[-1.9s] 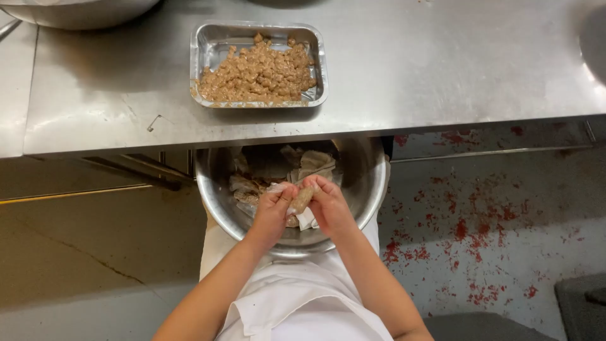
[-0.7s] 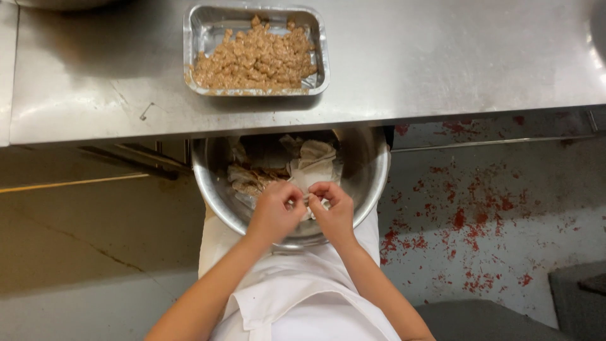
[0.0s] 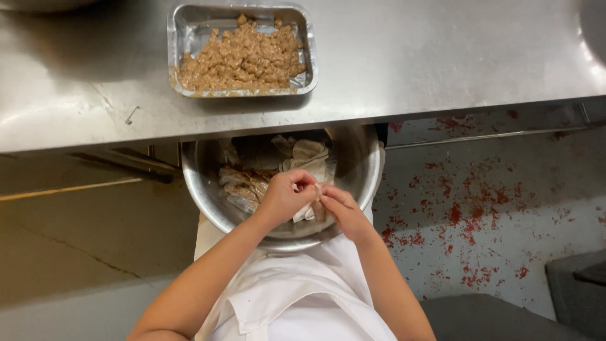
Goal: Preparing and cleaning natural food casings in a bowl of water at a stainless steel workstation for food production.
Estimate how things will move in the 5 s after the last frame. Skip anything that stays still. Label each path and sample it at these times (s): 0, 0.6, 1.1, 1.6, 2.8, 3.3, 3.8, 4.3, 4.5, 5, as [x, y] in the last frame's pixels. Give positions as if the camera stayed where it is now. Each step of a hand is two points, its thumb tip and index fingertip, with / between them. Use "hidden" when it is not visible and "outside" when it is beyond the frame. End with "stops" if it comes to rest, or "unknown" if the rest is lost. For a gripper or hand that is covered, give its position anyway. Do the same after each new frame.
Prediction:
stained white cloth: [308, 161] [312, 178] [290, 165] stops
small sausage in casing: [318, 207] [324, 192] [315, 170] hidden hidden hidden hidden hidden hidden hidden
small sausage in casing: hidden hidden hidden [284, 210] [298, 215] [299, 196] [336, 185] [279, 198] [282, 193] [290, 215]
left hand: [314, 189]/[315, 186] [320, 183]/[318, 180] [320, 189]/[312, 153] [161, 86]/[124, 12] [273, 162]/[283, 164] [296, 203]/[291, 198] [232, 147]/[214, 112] [267, 173]/[276, 183] [278, 179]/[280, 174] [287, 206]/[287, 202]
right hand: [317, 194]/[310, 195] [324, 187]/[318, 190] [328, 164]/[322, 154] [295, 218]/[291, 215] [300, 199]/[294, 208] [299, 203]/[305, 209] [335, 186]/[334, 191] [289, 185]/[289, 181] [290, 190]/[288, 185] [293, 205]/[292, 197]

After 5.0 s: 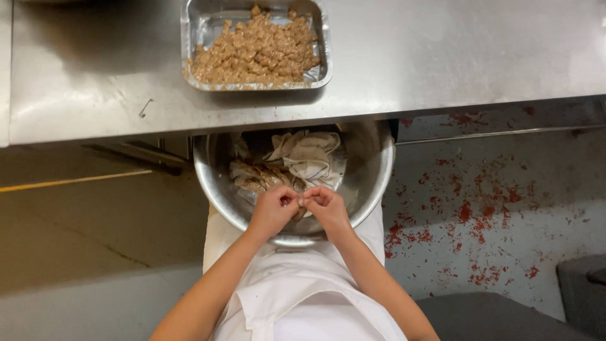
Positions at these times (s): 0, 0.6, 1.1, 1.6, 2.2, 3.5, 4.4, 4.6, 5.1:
stained white cloth: [308, 156] [308, 158] [319, 163] [313, 157] stops
small sausage in casing: [299, 211] [334, 205] [344, 192] [310, 168] hidden hidden hidden hidden hidden
small sausage in casing: hidden hidden hidden hidden [268, 179] [287, 193] [359, 188] [342, 187] [324, 196]
left hand: [297, 202]/[297, 198] [320, 184]/[323, 177] [344, 179]/[330, 189] [308, 188]/[310, 160] [254, 193]/[254, 186] [275, 181]/[283, 168] [193, 104]/[199, 51] [229, 123]/[228, 77] [307, 180]/[300, 141]
right hand: [303, 201]/[302, 193] [339, 188]/[332, 189] [342, 193]/[337, 194] [322, 174]/[315, 167] [264, 168]/[271, 165] [292, 192]/[288, 204] [365, 188]/[352, 193] [345, 188]/[336, 195] [326, 183]/[325, 186]

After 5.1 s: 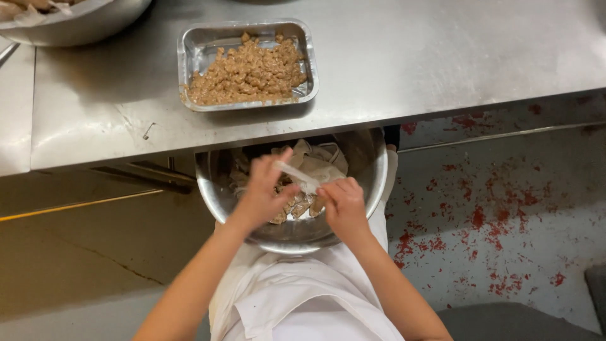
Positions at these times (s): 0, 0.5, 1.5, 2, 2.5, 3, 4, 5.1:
small sausage in casing: [318, 203] [293, 203] [309, 211] [324, 210] [335, 187] [239, 146] hidden hidden
small sausage in casing: hidden hidden hidden hidden hidden hidden [278, 218] [373, 192]
left hand: [300, 188]/[291, 151] [295, 183]/[299, 184] [306, 209]/[310, 207] [298, 167]/[302, 167] [332, 165]/[332, 174] [235, 156]/[239, 147] [244, 153]/[256, 167] [239, 100]/[240, 89]
right hand: [319, 190]/[319, 193] [298, 193]/[299, 189] [310, 211]/[308, 210] [329, 193]/[321, 193] [335, 193]/[331, 197] [276, 187]/[281, 184] [275, 200]/[270, 205] [378, 190]/[363, 199]

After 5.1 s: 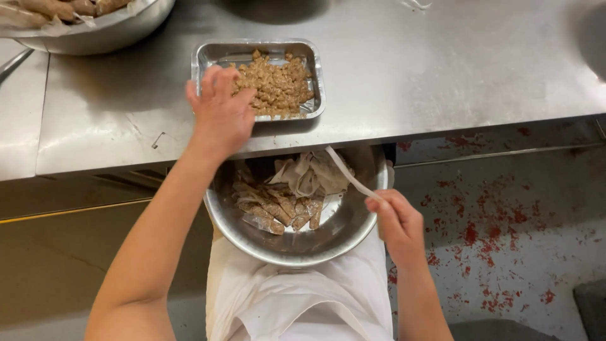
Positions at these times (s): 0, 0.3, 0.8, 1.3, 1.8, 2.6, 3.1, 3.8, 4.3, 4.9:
stained white cloth: [312, 173] [312, 173] [312, 173] [312, 173] [312, 173] [333, 178] [296, 175] stops
small sausage in casing: [378, 202] [316, 210] [296, 214] [302, 211] [319, 213] [326, 193] [302, 194] hidden hidden hidden
small sausage in casing: hidden hidden hidden hidden hidden hidden hidden [314, 225] [321, 212] [304, 232]
left hand: [248, 108]/[250, 97] [287, 192]/[276, 160] [295, 193]/[300, 199] [302, 216]/[301, 217] [317, 215]/[317, 213] [328, 179]/[328, 183] [303, 200]/[305, 180] [289, 220]/[294, 213] [321, 206]/[319, 207] [301, 187]/[303, 191]
right hand: [382, 200]/[367, 209] [319, 193]/[318, 198] [306, 199]/[304, 195] [308, 211]/[305, 204] [325, 215]/[319, 211] [328, 190]/[326, 196] [327, 185]/[325, 190] [314, 215]/[320, 198] [320, 228]/[325, 202] [310, 212]/[304, 217]

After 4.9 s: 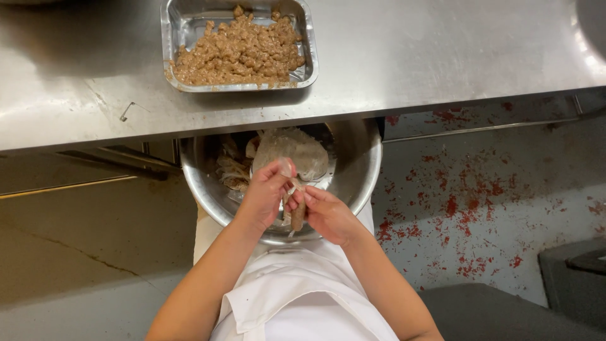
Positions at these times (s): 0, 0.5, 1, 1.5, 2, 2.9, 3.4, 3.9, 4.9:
stained white cloth: [295, 153] [295, 153] [295, 153] [295, 153] [295, 153] [295, 153] [295, 153] [295, 153] [281, 177]
large steel bowl: [281, 176] [281, 176] [281, 176] [292, 184] [297, 191] [272, 193] stops
small sausage in casing: [297, 215] [303, 197] [348, 187] [288, 217] [302, 201] [325, 190] [301, 199] [298, 206] [304, 188]
left hand: [293, 167]/[295, 172] [295, 203]/[305, 184] [290, 135]/[288, 130] [256, 171]/[255, 144] [298, 200]/[306, 208] [234, 199]/[228, 192] [295, 198]/[297, 197] [293, 201]/[290, 200] [307, 184]/[304, 179]
right hand: [304, 195]/[297, 200] [298, 195]/[289, 197] [351, 187]/[345, 201] [289, 214]/[283, 222] [296, 194]/[292, 194] [333, 180]/[332, 183] [303, 195]/[301, 194] [298, 198]/[299, 191] [308, 189]/[303, 189]

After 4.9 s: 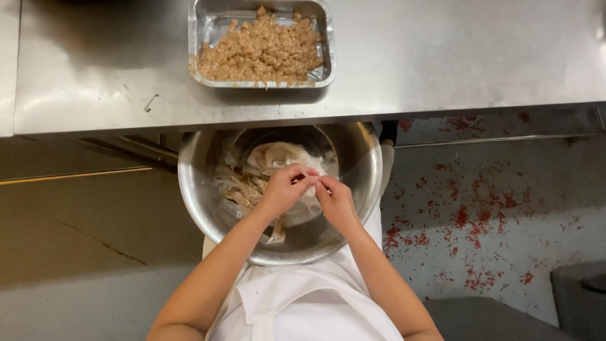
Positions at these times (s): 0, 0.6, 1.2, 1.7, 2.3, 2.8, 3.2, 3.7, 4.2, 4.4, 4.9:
small sausage in casing: [315, 184] [292, 169] hidden hidden hidden hidden hidden hidden hidden hidden hidden
small sausage in casing: hidden hidden [269, 186] [277, 204] [290, 186] [350, 172] [331, 171] [283, 185] [296, 186] [302, 195] [325, 179]
left hand: [318, 179]/[316, 174] [292, 176]/[294, 157] [251, 191]/[249, 189] [249, 141]/[259, 155] [280, 185]/[281, 180] [267, 82]/[275, 85] [232, 143]/[231, 115] [282, 165]/[287, 175] [293, 186]/[293, 186] [295, 186]/[293, 182] [319, 162]/[320, 159]
right hand: [319, 185]/[314, 185] [305, 174]/[300, 168] [279, 162]/[275, 168] [277, 183]/[267, 189] [290, 182]/[291, 190] [352, 173]/[346, 183] [330, 168]/[327, 172] [293, 174]/[293, 170] [300, 181]/[300, 174] [302, 185]/[300, 177] [321, 166]/[316, 174]

